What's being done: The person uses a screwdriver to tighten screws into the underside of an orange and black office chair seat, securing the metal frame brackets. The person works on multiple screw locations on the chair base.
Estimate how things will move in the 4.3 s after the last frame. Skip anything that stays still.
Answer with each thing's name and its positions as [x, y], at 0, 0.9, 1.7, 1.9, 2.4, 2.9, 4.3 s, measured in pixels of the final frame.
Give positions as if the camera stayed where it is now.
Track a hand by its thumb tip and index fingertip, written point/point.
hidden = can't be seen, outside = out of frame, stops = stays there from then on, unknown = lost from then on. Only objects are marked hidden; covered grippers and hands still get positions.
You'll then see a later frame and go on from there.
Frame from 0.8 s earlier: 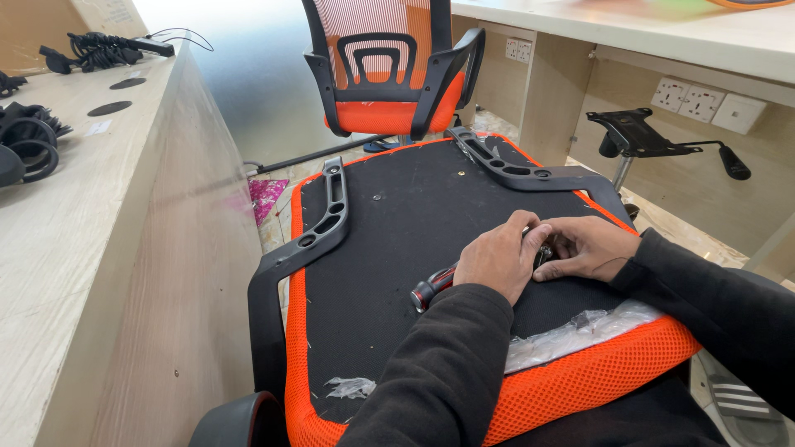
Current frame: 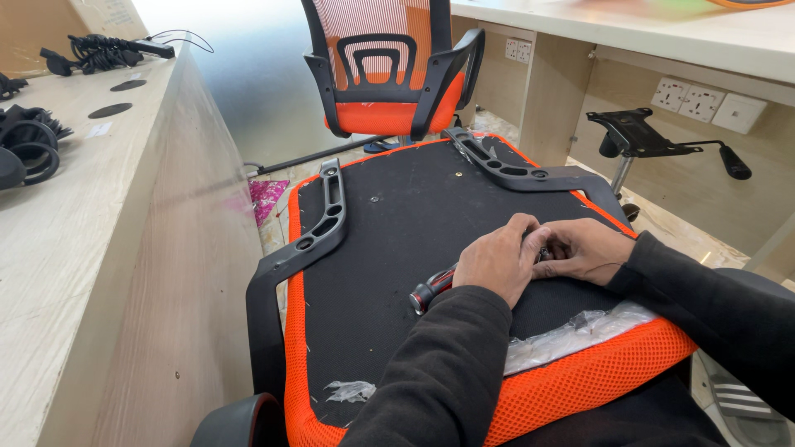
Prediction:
left hand: [544, 230]/[532, 233] [547, 231]/[532, 235] [545, 232]/[531, 235] [545, 231]/[532, 234] [548, 233]/[532, 235] [548, 244]/[533, 243] [505, 257]/[489, 247]

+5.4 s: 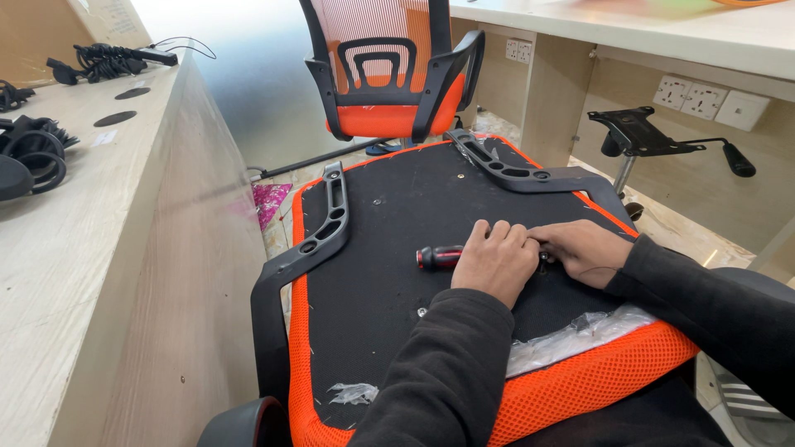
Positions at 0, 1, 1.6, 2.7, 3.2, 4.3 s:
red and black screwdriver: [450, 257] [560, 150] [567, 144] [567, 148] stops
left hand: [518, 255]/[520, 247] [534, 262]/[536, 253] [549, 262]/[534, 260] [549, 262]/[534, 258] [557, 259]/[535, 250] [555, 251]/[543, 239]
right hand: [558, 254]/[530, 240] [557, 220]/[549, 215] [549, 219]/[547, 212] [549, 222]/[545, 214] [547, 224]/[544, 215] [548, 217]/[544, 211]

